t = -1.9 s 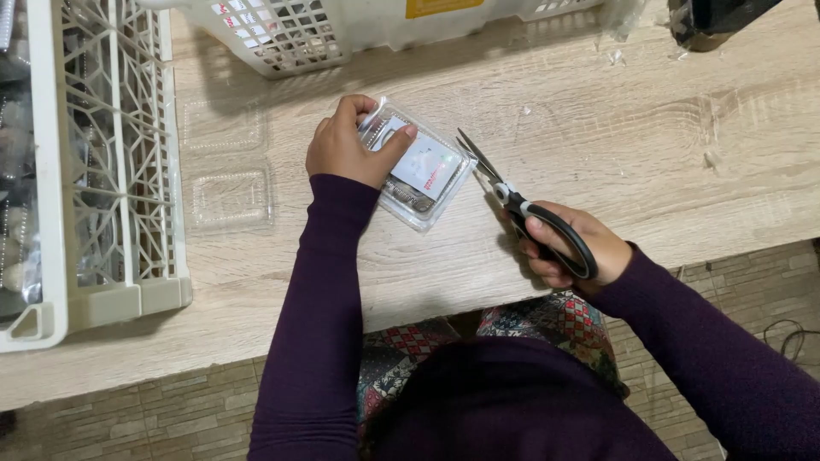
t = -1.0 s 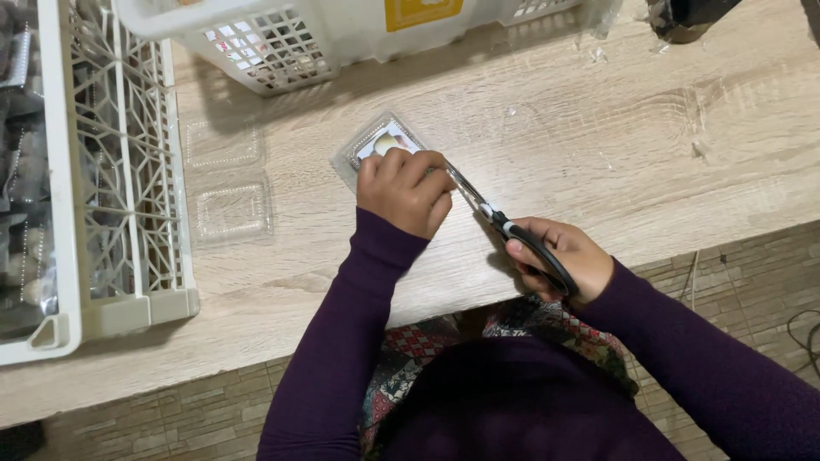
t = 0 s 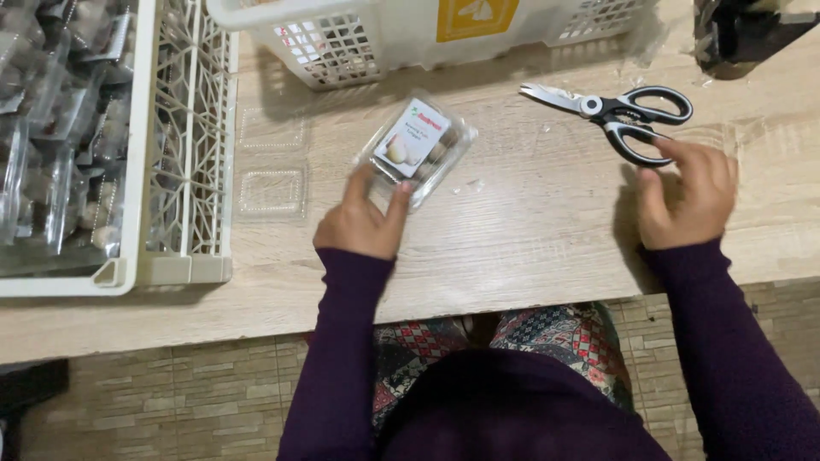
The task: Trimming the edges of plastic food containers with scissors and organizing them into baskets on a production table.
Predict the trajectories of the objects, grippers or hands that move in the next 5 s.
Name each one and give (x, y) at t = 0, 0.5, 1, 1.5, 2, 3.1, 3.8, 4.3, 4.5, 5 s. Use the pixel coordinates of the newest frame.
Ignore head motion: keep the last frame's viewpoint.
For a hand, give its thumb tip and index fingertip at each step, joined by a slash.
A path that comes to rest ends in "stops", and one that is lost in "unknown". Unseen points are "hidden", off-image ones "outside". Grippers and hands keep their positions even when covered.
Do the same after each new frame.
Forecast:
clear plastic garlic container with label: (416, 145) (454, 143) (449, 135) stops
strip of clear adhesive tape: hidden hidden hidden hidden hidden (802, 89) (772, 113) (461, 156) (453, 141) (474, 168)
left hand: (409, 185)/(371, 168) (465, 170)/(452, 148) outside (672, 57)/(689, 50) (778, 39)/(762, 33) (815, 39)/(793, 53) (793, 66)/(788, 48) (433, 138)/(423, 137) (427, 117)/(416, 117) (447, 174)/(418, 150)
right hand: (652, 170)/(658, 148) (811, 120)/(819, 106) outside outside outside/(778, 6) (780, 123)/(768, 155) (750, 138)/(784, 116) (486, 177)/(484, 176) (480, 167)/(478, 164) (506, 159)/(508, 162)

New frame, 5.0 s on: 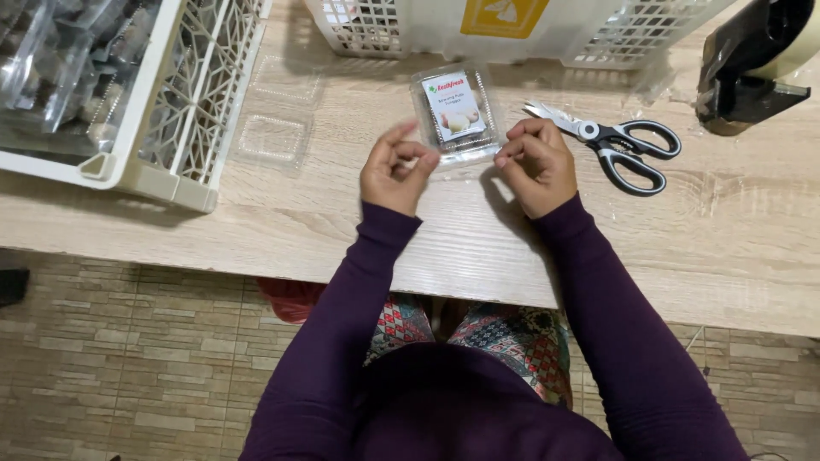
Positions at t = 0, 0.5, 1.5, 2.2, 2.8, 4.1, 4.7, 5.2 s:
left hand: (440, 156)/(418, 128) (441, 161)/(435, 159) (422, 170)/(396, 135) (419, 155)/(400, 137) (418, 154)/(403, 141) (421, 152)/(397, 121) (465, 142)/(472, 96) (464, 151)/(484, 118)
right hand: (498, 157)/(499, 160) (505, 167)/(516, 121) (505, 169)/(505, 162) (502, 157)/(511, 144) (495, 158)/(507, 144) (489, 159)/(495, 166) (497, 155)/(501, 155) (505, 148)/(511, 131)

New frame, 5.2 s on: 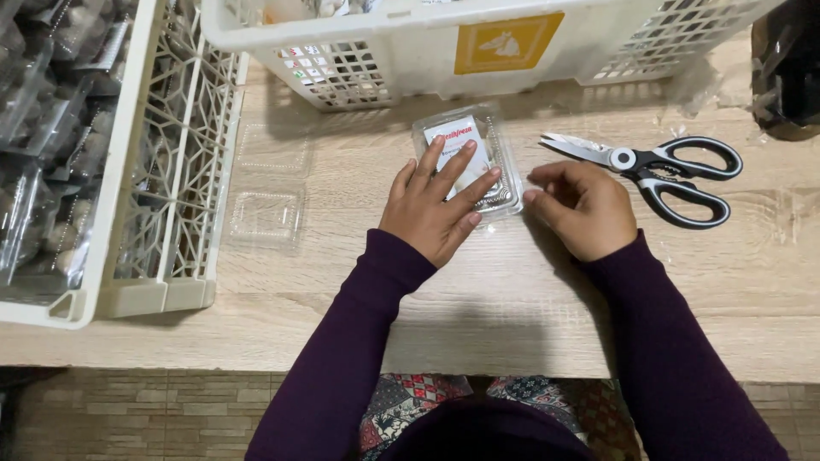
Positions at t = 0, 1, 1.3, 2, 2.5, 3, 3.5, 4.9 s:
strip of clear adhesive tape: (502, 211) (493, 220) (492, 218) (498, 215) (497, 215) (488, 216) (473, 224) (481, 218)
left hand: (482, 214)/(500, 173) (490, 229)/(501, 174) (489, 225)/(501, 173) (485, 224)/(503, 174) (478, 219)/(501, 172) (477, 220)/(499, 173) (448, 250)/(429, 163) (452, 218)/(450, 222)
right hand: (529, 199)/(534, 177) (514, 220)/(516, 167) (511, 221)/(516, 168) (524, 215)/(525, 169) (525, 208)/(526, 180) (504, 204)/(510, 215) (506, 200)/(514, 218) (529, 201)/(531, 217)

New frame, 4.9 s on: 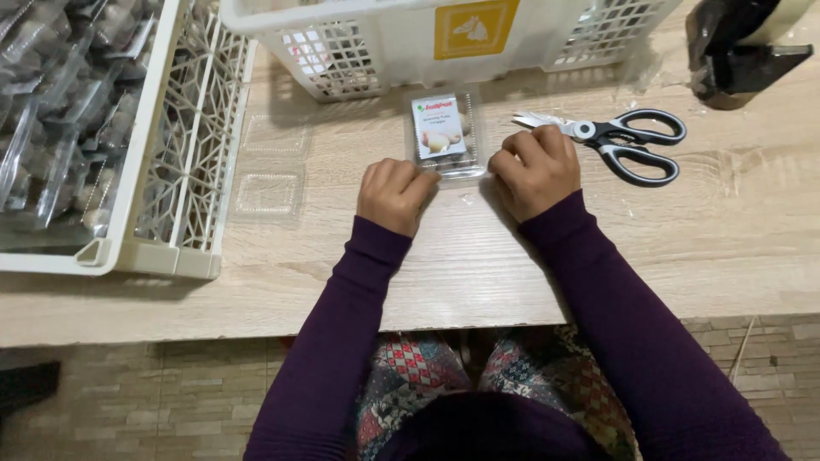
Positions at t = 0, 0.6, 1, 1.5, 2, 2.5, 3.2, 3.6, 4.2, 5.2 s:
clear plastic garlic container with label: (446, 134) (446, 139) (445, 141) (439, 172) (438, 160) (446, 161) (452, 157) (452, 158) (454, 154) (447, 153)
black and white scissors: (594, 132) (594, 132) (594, 132) (594, 132) (594, 132) (594, 132) (597, 132) (614, 157) (482, 276) (508, 279)
strip of clear adhesive tape: (461, 175) (474, 178) (470, 182) (473, 215) (466, 204) (467, 207) (474, 202) (471, 205) (472, 202) hidden
left hand: (436, 177)/(434, 181) (438, 189)/(447, 195) (429, 192)/(437, 199) (420, 233)/(436, 236) (410, 223)/(433, 226) (425, 212)/(423, 201) (429, 216)/(399, 167) (431, 220)/(406, 170) (421, 220)/(408, 174) (392, 200)/(397, 186)
right hand: (502, 157)/(504, 170) (507, 171)/(506, 133) (498, 177)/(493, 144) (530, 190)/(515, 175) (494, 187)/(499, 159) (512, 184)/(502, 169) (651, 169)/(633, 128) (625, 208)/(628, 161) (496, 305)/(499, 312) (537, 312)/(501, 304)

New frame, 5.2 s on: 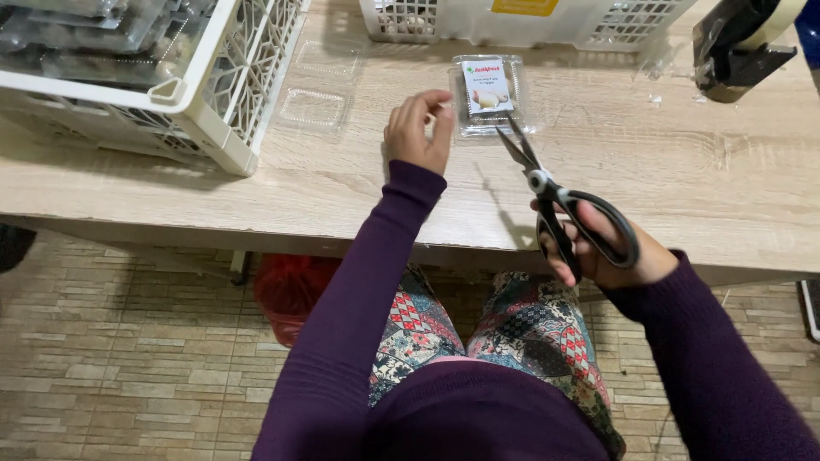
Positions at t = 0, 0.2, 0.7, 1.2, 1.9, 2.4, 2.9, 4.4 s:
black and white scissors: (545, 188) (535, 209) (556, 202) (572, 233) (539, 257) (566, 289) (589, 215) (592, 49)
left hand: (446, 112)/(450, 101) (492, 152)/(507, 127) (450, 149)/(438, 126) (496, 181)/(500, 177) (499, 222)/(484, 186) (480, 210)/(461, 178) (532, 265)/(521, 225) (562, 96)/(561, 89)
right hand: (576, 204)/(538, 204) (592, 232)/(523, 231) (629, 229)/(539, 215) (656, 271)/(538, 250) (616, 288)/(518, 275) (667, 345)/(533, 315) (538, 261)/(573, 213) (545, 107)/(557, 67)

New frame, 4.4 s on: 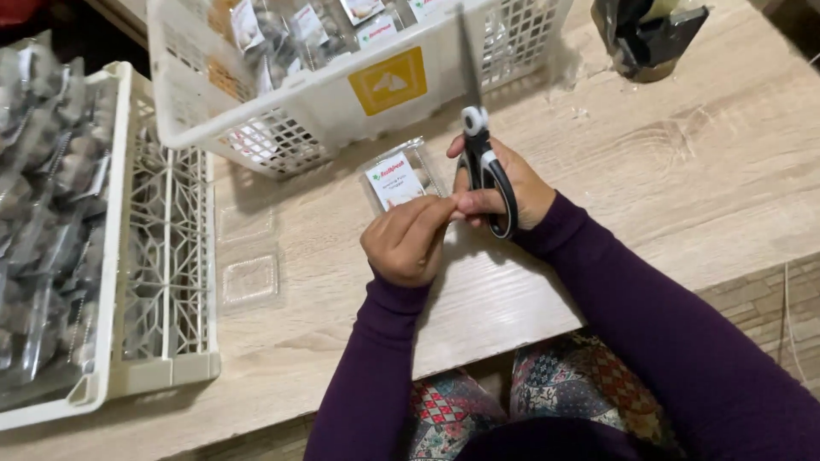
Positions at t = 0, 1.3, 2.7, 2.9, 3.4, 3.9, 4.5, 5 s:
black and white scissors: (477, 131) (700, 39) (690, 25) (702, 19) (668, 33) (780, 19) (774, 36) (774, 37)
left hand: (460, 210)/(456, 201) (571, 91)/(583, 82) (562, 141)/(561, 143) (560, 111)/(555, 124) (561, 123)/(586, 99) (567, 143)/(566, 149) (577, 188)/(561, 183) (561, 142)/(558, 155)
right hand: (457, 207)/(452, 155) (725, 73)/(663, 41) (694, 66)/(633, 44) (674, 69)/(652, 5) (681, 88)/(617, 29) (720, 51)/(722, 6) (727, 53)/(720, 29) (728, 55)/(717, 33)

